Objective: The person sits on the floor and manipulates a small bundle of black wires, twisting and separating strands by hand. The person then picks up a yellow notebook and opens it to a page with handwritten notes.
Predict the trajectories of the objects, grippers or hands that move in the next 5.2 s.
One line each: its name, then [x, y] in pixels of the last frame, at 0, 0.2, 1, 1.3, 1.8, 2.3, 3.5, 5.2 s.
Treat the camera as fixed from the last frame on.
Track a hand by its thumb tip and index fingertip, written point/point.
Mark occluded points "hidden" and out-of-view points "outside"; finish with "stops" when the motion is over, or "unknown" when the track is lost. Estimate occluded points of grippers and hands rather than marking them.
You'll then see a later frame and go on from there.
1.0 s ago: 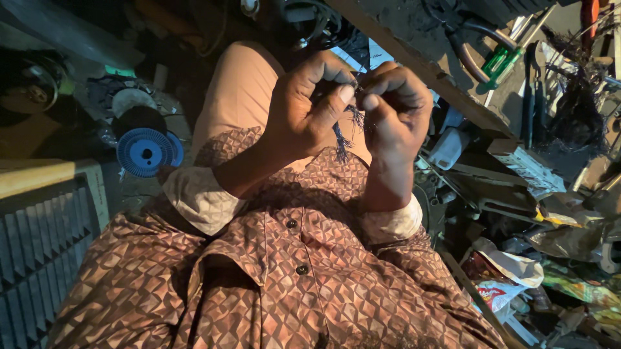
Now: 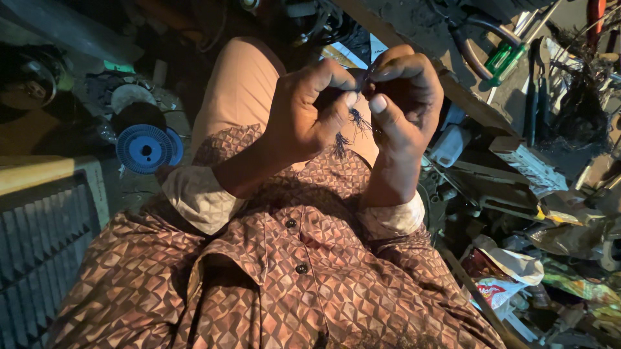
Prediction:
small bundle of black wires: [351, 111] [353, 112] [349, 113] [349, 114] [349, 115] [349, 116] [306, 125] hidden
left hand: [350, 96]/[345, 91] [351, 98]/[344, 92] [349, 99]/[352, 98] [349, 99]/[354, 95] [348, 99]/[351, 96] [350, 99]/[352, 100] [265, 29]/[316, 39] [329, 82]/[315, 21]
right hand: [376, 101]/[385, 80] [376, 92]/[386, 80] [389, 97]/[386, 67] [390, 98]/[384, 70] [386, 98]/[387, 74] [389, 102]/[392, 77] [313, 140]/[322, 146] unknown

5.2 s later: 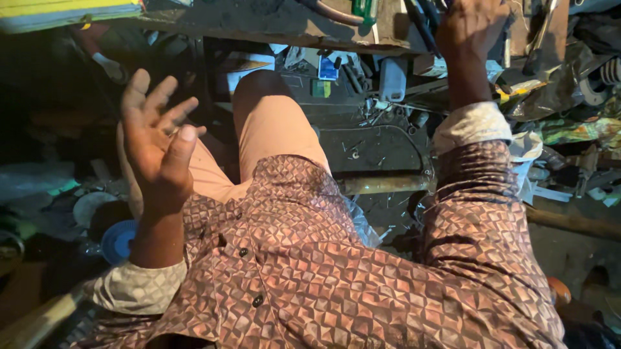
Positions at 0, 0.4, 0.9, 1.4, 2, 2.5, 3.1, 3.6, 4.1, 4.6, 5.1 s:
yellow notebook: [66, 11] [66, 11] [66, 11] outside [154, 120] [232, 146] [203, 133] [194, 141] [262, 131] [261, 139] [260, 131]
teal pen: hidden hidden hidden hidden hidden hidden hidden [195, 138] [273, 135] [277, 121] [339, 128]
left hand: [191, 130]/[143, 80] [287, 102]/[263, 43] [183, 97]/[130, 36] [167, 143]/[143, 127] [137, 164]/[133, 129] [208, 162]/[214, 147] [178, 137]/[212, 125] [187, 159]/[209, 140] [208, 165]/[219, 149] [215, 164]/[227, 147] [239, 156]/[250, 139]

